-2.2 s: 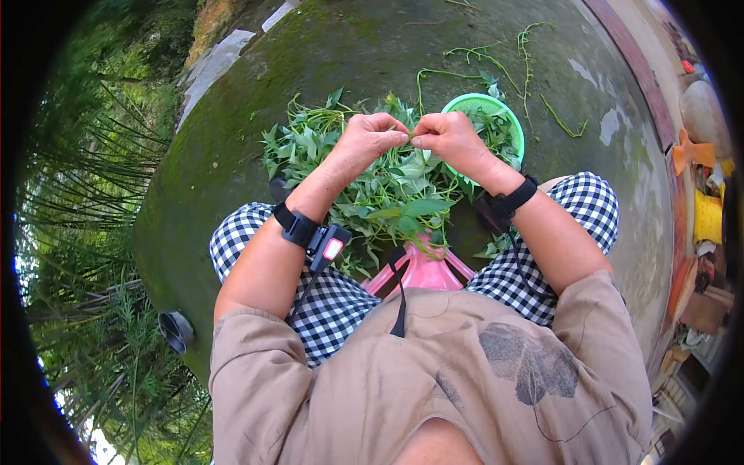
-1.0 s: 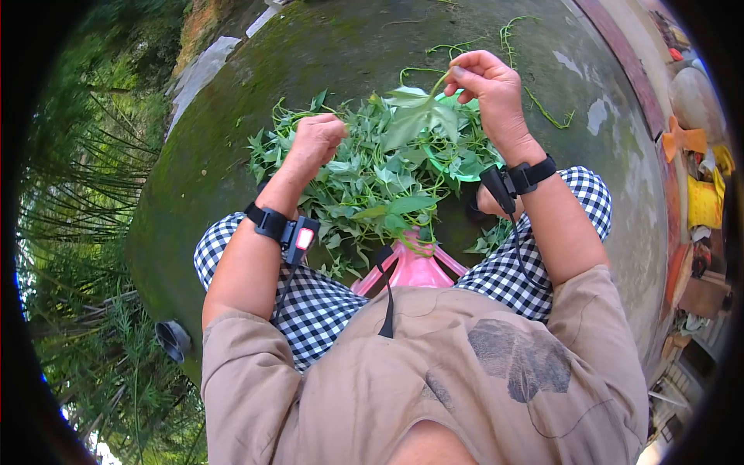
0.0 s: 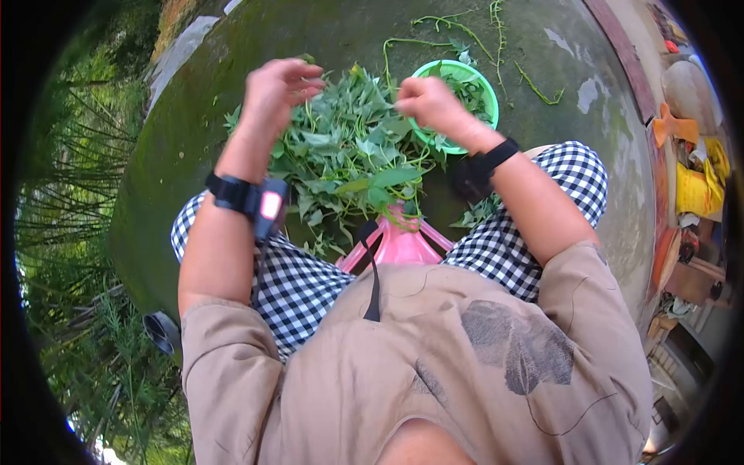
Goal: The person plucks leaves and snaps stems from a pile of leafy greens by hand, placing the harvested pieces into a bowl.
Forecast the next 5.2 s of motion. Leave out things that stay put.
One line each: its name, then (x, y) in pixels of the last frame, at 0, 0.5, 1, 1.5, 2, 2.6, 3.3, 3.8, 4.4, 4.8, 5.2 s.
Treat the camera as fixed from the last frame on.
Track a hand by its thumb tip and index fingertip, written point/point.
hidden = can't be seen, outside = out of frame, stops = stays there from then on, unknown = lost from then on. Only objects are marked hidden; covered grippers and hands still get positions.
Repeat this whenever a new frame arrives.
leafy sweet potato vine: (386, 188) (399, 187) (356, 89) (338, 60) (344, 48) (346, 73) (348, 64) (353, 67) (390, 72) (355, 73) (356, 80)
bunch of plucked leaves with stalks: hidden hidden hidden hidden hidden hidden hidden (286, 115) (225, 146) (324, 158) (348, 187)
left hand: (298, 61)/(307, 63) (204, 124)/(188, 107) (322, 139)/(329, 122) (353, 94)/(347, 96) (328, 61)/(329, 46) (326, 70)/(325, 69) (333, 67)/(335, 68) (261, 50)/(267, 46) (193, 59)/(190, 58) (341, 96)/(343, 97) (354, 82)/(357, 87)
right hand: (398, 108)/(403, 107) (423, 198)/(412, 190) (359, 94)/(352, 104) (346, 47)/(343, 42) (356, 75)/(353, 73) (349, 88)/(365, 94) (355, 72)/(363, 84) (363, 78)/(365, 96) (397, 79)/(395, 95) (358, 75)/(363, 96) (360, 83)/(366, 106)

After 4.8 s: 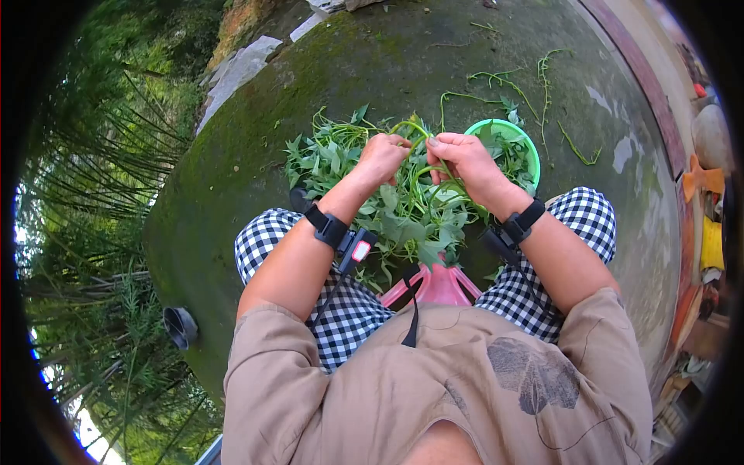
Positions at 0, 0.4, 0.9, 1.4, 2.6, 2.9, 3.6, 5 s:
leafy sweet potato vine: (424, 134) (427, 141) (410, 146) (416, 143) (431, 154) (415, 142) (404, 138) (410, 135)
bunch of plucked leaves with stalks: (388, 203) (409, 233) (407, 233) (389, 213) (314, 156) (395, 225) (384, 212) (376, 217)
left hand: (410, 152)/(410, 152) (424, 144)/(426, 148) (393, 140)/(395, 141) (405, 137)/(408, 138) (340, 118)/(342, 113) (418, 157)/(421, 159) (381, 130)/(388, 137) (409, 144)/(413, 143)
right hand: (431, 141)/(433, 159) (431, 147)/(434, 168) (419, 160)/(412, 165) (425, 153)/(423, 162) (439, 152)/(440, 158) (423, 149)/(424, 149) (418, 155)/(431, 154) (421, 148)/(434, 153)

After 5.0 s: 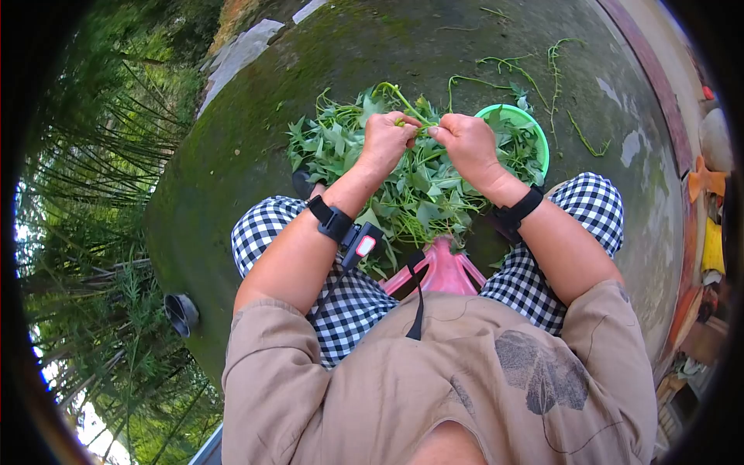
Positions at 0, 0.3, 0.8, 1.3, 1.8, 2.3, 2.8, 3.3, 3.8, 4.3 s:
leafy sweet potato vine: (418, 116) (424, 122) (421, 122) (446, 112) (466, 108) (429, 122) (427, 125) (417, 123) (421, 118) (415, 116)
bunch of plucked leaves with stalks: (381, 200) (393, 192) (394, 198) (360, 163) (290, 176) (346, 135) (383, 195) (401, 192) (392, 171) (395, 157)
left hand: (417, 126)/(421, 124) (426, 133)/(425, 132) (411, 121)/(412, 129) (312, 79)/(326, 78) (261, 92)/(259, 84) (414, 134)/(414, 122) (423, 134)/(421, 129) (413, 123)/(412, 128) (418, 138)/(414, 130) (406, 121)/(408, 122)
right hand: (430, 129)/(443, 135) (433, 132)/(447, 138) (428, 133)/(440, 142) (454, 127)/(461, 138) (473, 123)/(478, 133) (438, 135)/(449, 140) (437, 140)/(445, 147) (424, 147)/(434, 154) (434, 133)/(443, 144) (433, 141)/(438, 151)

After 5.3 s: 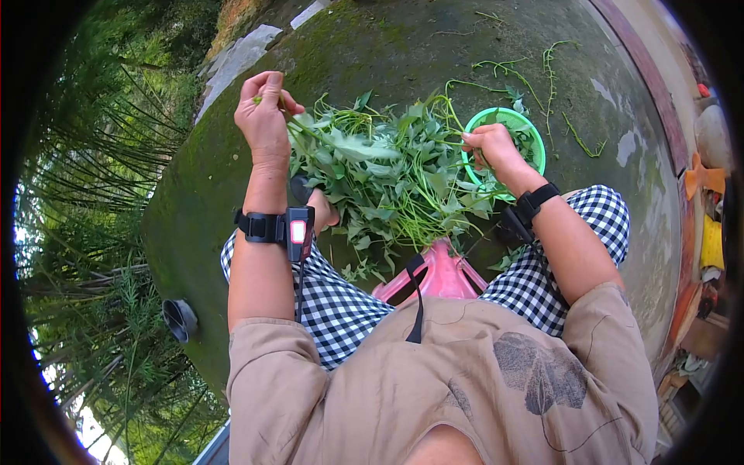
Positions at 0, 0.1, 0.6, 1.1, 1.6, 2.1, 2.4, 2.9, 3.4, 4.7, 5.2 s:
leafy sweet potato vine: (457, 123) (455, 119) (386, 134) (415, 119) (444, 78) (424, 151) (422, 165) (422, 137) (434, 135) (425, 140) (427, 146)
bunch of plucked leaves with stalks: (337, 142) (329, 158) (373, 209) (390, 203) (307, 157) (332, 156) (331, 158) (346, 164) (354, 177) (380, 202) (372, 212)
left hand: (275, 73)/(281, 75) (292, 73)/(294, 75) (378, 113)/(395, 105) (420, 142)/(429, 146) (403, 166)/(405, 158) (416, 155)/(415, 147) (419, 167)/(412, 159) (321, 89)/(330, 90) (343, 107)/(348, 110) (399, 149)/(402, 161) (406, 160)/(412, 170)
right hand: (464, 136)/(466, 149) (461, 130)/(463, 142) (414, 191)/(424, 195) (429, 97)/(426, 93) (462, 93)/(457, 91) (436, 150)/(436, 146) (428, 164)/(427, 158) (445, 142)/(445, 143) (462, 140)/(458, 141) (452, 140)/(450, 140) (445, 147)/(447, 141)

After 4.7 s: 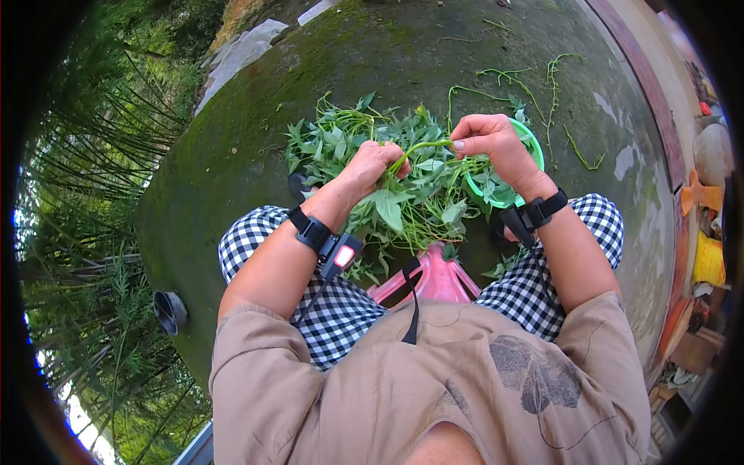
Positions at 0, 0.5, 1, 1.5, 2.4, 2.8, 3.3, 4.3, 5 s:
leafy sweet potato vine: (430, 144) (431, 150) (416, 131) hidden hidden hidden hidden hidden hidden
bunch of plucked leaves with stalks: (381, 203) (374, 212) (349, 188) (355, 146) (427, 189) (420, 200) (412, 177) (424, 186) (352, 157)
leafy shoot tip: hidden hidden hidden (330, 96) (499, 122) (496, 147) hidden hidden hidden
left hand: (404, 151)/(406, 163) (411, 162)/(416, 173) (352, 128)/(352, 137) (294, 72)/(308, 71) (408, 111)/(426, 116) (399, 111)/(417, 117) (392, 92)/(408, 101) (438, 147)/(435, 148) (419, 133)/(425, 127)
right hand: (458, 146)/(455, 146) (449, 152)/(451, 147) (441, 140)/(442, 135) (422, 143)/(423, 136) (489, 120)/(482, 114) (499, 146)/(503, 133) (441, 150)/(447, 146) (442, 158)/(448, 155) (468, 168)/(471, 164)

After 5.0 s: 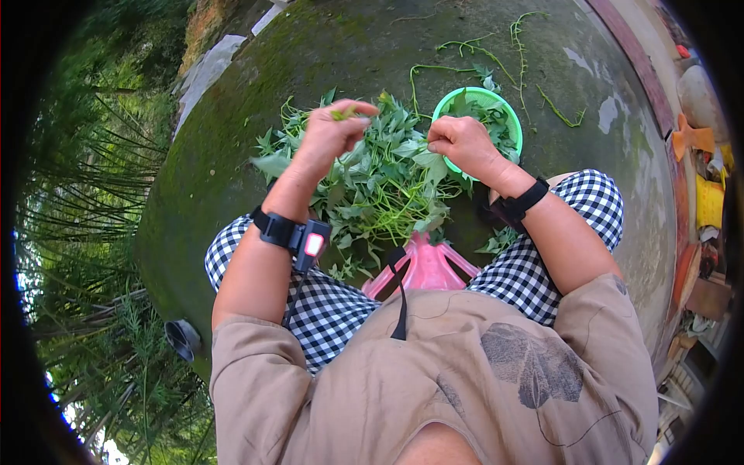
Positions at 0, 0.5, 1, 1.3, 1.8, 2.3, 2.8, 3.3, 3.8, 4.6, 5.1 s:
bunch of plucked leaves with stalks: (305, 160) (370, 170) (364, 193) (390, 186) (360, 168) (256, 176) (263, 139) (243, 158) (292, 152) (308, 176) (343, 207)
broad green leaf with stalk: (425, 157) (406, 173) (465, 105) (479, 78) (479, 78) (479, 78) (479, 78) (479, 78) (477, 73) (479, 90) hidden
small pale green leaf: (489, 83) (489, 83) hidden hidden hidden hidden (495, 90) (510, 61) hidden hidden hidden
left hand: (368, 121)/(375, 113) (411, 149)/(407, 150) (385, 132)/(385, 136) (380, 113)/(387, 115) (354, 99)/(354, 98) (286, 130)/(280, 117) (302, 133)/(295, 117) (297, 131)/(292, 103) (312, 142)/(309, 116) (253, 93)/(283, 105) (271, 107)/(307, 116)
right hand: (431, 147)/(434, 141) (419, 151)/(421, 146) (485, 103)/(489, 93) (408, 142)/(415, 136) (428, 115)/(430, 113) (515, 95)/(516, 93) (489, 90)/(491, 84) (511, 70)/(512, 59) (493, 76)/(494, 76) (527, 80)/(522, 80) (614, 267)/(615, 255)

